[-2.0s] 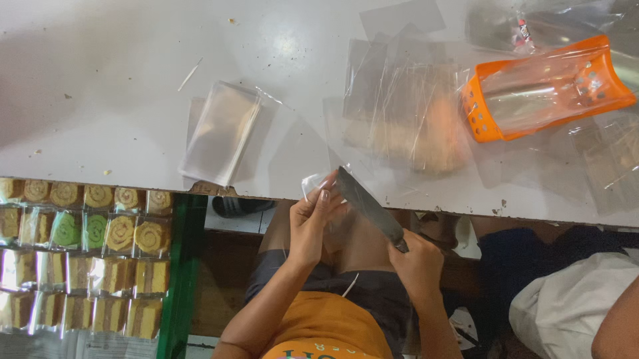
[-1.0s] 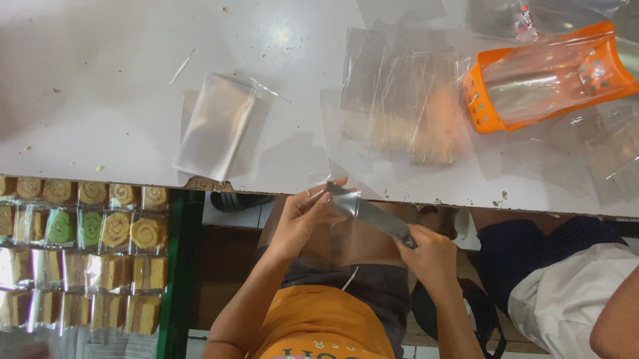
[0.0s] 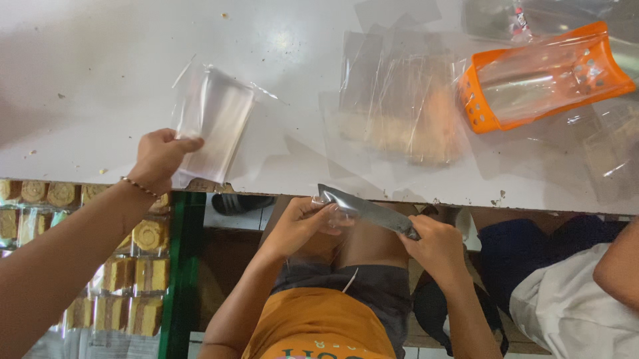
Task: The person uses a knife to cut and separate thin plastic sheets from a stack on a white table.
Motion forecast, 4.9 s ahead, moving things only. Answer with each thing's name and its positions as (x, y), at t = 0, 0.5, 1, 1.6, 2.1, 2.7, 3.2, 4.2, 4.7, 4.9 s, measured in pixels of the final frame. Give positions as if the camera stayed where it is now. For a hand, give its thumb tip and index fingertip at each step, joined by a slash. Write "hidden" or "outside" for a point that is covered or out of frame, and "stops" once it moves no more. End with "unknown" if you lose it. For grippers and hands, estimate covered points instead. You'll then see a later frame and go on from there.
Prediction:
large kitchen knife with dark handle: (369, 211) (425, 180) (392, 196) (457, 49) (440, 68) (462, 147) (415, 183) (398, 191) (366, 225) (367, 220)
clear plastic sheet: (334, 214) (312, 245) (348, 222) (407, 106) (394, 103) hidden hidden hidden hidden hidden
clear plastic sheet: hidden hidden hidden hidden hidden (209, 129) (352, 228) (327, 161) (285, 135) (287, 131)
left hand: (339, 208)/(345, 219) (314, 226)/(327, 225) (339, 200)/(337, 186) (398, 76)/(398, 56) (368, 73)/(366, 38) (205, 126)/(207, 128) (347, 216)/(356, 220) (328, 177)/(325, 179) (310, 151)/(306, 161) (308, 154)/(307, 162)
right hand: (401, 234)/(408, 221) (442, 215)/(449, 224) (353, 223)/(353, 224) (422, 117)/(428, 98) (430, 126)/(431, 107) (430, 200)/(433, 181) (362, 222)/(365, 227) (385, 228)/(376, 230) (372, 254)/(380, 265) (373, 249)/(386, 264)

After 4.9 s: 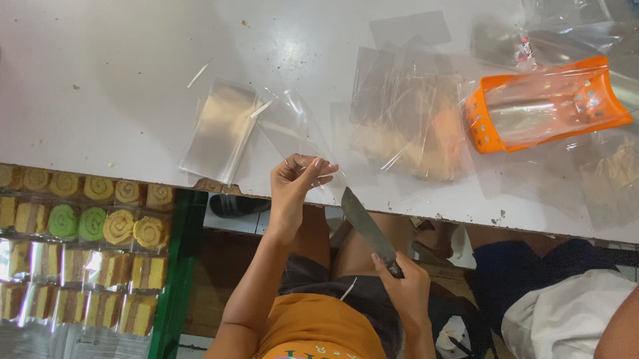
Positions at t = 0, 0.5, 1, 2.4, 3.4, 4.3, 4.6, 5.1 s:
large kitchen knife with dark handle: (369, 230) (371, 227) (373, 205) (379, 212) (429, 194) (362, 230) (361, 228) (365, 237)
clear plastic sheet: (302, 138) (307, 139) (357, 212) (359, 228) (375, 228) (321, 135) (316, 134) (310, 134)
left hand: (321, 161)/(318, 169) (327, 168)/(330, 172) (374, 230)/(373, 232) (379, 234)/(362, 249) (375, 269)/(374, 196) (338, 148)/(348, 153) (334, 146)/(344, 151) (323, 141)/(333, 146)
right hand: (374, 259)/(386, 275) (378, 256)/(397, 276) (381, 243)/(390, 255) (400, 246)/(402, 254) (391, 228)/(386, 228) (371, 257)/(377, 263) (371, 255)/(377, 261) (374, 261)/(396, 274)

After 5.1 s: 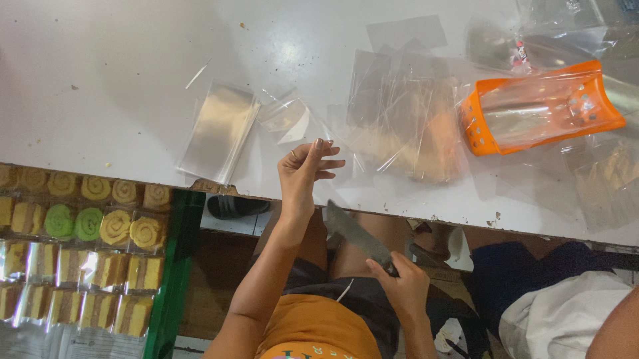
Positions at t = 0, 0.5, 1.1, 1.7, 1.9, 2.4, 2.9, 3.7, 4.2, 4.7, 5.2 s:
large kitchen knife with dark handle: (361, 237) (372, 223) (375, 205) (377, 221) (497, 200) (407, 175) (387, 239) (414, 229) (392, 227) (380, 225) (463, 206)
clear plastic sheet: (308, 135) (323, 142) (374, 225) (351, 219) (301, 227) (361, 204) (338, 179) (330, 191) (355, 226) (362, 229) (344, 187)
left hand: (320, 141)/(330, 147) (338, 155)/(350, 156) (375, 217)/(366, 231) (376, 233)/(363, 250) (298, 213)/(299, 233) (365, 208)/(371, 211) (331, 169)/(332, 179) (329, 175)/(330, 183) (361, 222)/(359, 232) (372, 232)/(372, 230) (332, 182)/(343, 188)
right hand: (370, 262)/(393, 274) (380, 251)/(403, 272) (393, 233)/(403, 228) (411, 229)/(419, 252) (482, 230)/(486, 251) (378, 223)/(374, 222) (395, 264)/(405, 266) (426, 254)/(440, 272) (416, 244)/(429, 260) (404, 246)/(415, 254) (450, 234)/(452, 256)

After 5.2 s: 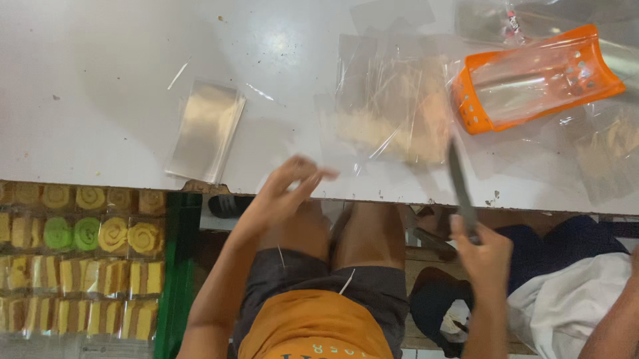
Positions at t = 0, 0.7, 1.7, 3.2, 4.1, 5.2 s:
large kitchen knife with dark handle: (461, 189) (444, 155) (435, 174) (367, 196) (350, 203) (341, 242)
clear plastic sheet: (334, 179) (401, 102) hidden hidden hidden hidden
clear plastic sheet: hidden hidden (195, 156) (335, 191) (354, 222) (348, 196)
left hand: (321, 175)/(334, 180) (398, 67)/(377, 25) (192, 166)/(206, 157) (356, 199)/(362, 186) (356, 217)/(339, 237) (342, 199)/(353, 205)
right hand: (449, 219)/(453, 241) (428, 186)/(418, 209) (417, 203)/(408, 221) (374, 232)/(378, 241) (371, 223)/(392, 225) (364, 224)/(353, 214)

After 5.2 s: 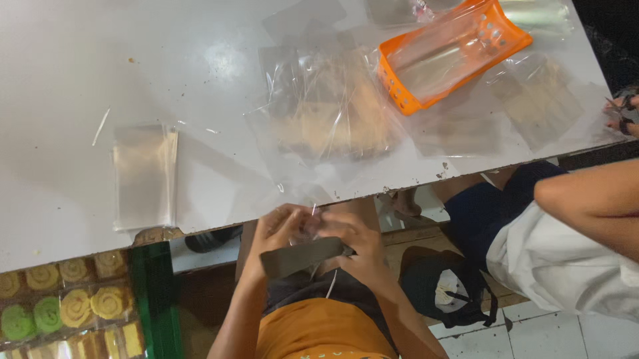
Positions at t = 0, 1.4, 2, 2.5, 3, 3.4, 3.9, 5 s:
large kitchen knife with dark handle: (307, 255) (332, 228) (338, 211) (380, 184) (361, 221) (346, 216) (333, 212) (347, 221)
clear plastic sheet: (305, 207) (263, 191) (308, 221) (282, 227) (298, 240) (279, 197) (283, 197) (279, 227)
left hand: (300, 212)/(314, 214) (254, 185)/(265, 185) (316, 224)/(324, 232) (284, 224)/(278, 195) (284, 210)/(285, 189) (275, 206)/(297, 194) (276, 202)/(281, 174) (275, 217)/(270, 193)
right hand: (326, 231)/(311, 225) (359, 245)/(370, 250) (367, 228)/(381, 229) (386, 217)/(388, 225) (386, 233)/(403, 239) (375, 232)/(392, 237) (356, 232)/(370, 236) (370, 241)/(381, 229)

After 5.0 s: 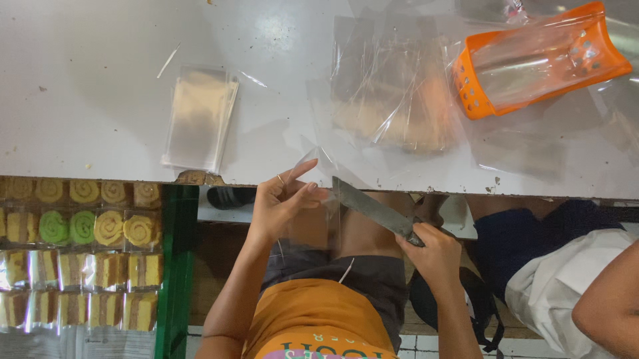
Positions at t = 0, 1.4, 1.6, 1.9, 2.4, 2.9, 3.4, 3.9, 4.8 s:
large kitchen knife with dark handle: (377, 211) (379, 204) (376, 205) (373, 206) (377, 207) (460, 170) (399, 174) (437, 163) (457, 169)
clear plastic sheet: (318, 197) (335, 203) (336, 211) (339, 205) (338, 212) (303, 242) (338, 202) (345, 200) (394, 88)
left hand: (316, 187)/(315, 163) (340, 204)/(345, 204) (343, 204)/(349, 210) (346, 202)/(342, 215) (337, 213)/(343, 210) (316, 220)/(317, 227) (357, 212)/(343, 187) (310, 189)/(305, 194) (408, 77)/(394, 91)
right hand: (396, 236)/(409, 227) (404, 222)/(420, 234) (401, 223)/(418, 234) (401, 224)/(417, 235) (405, 227)/(420, 235) (465, 205)/(475, 210) (360, 214)/(357, 220) (396, 213)/(389, 212) (419, 197)/(414, 187)

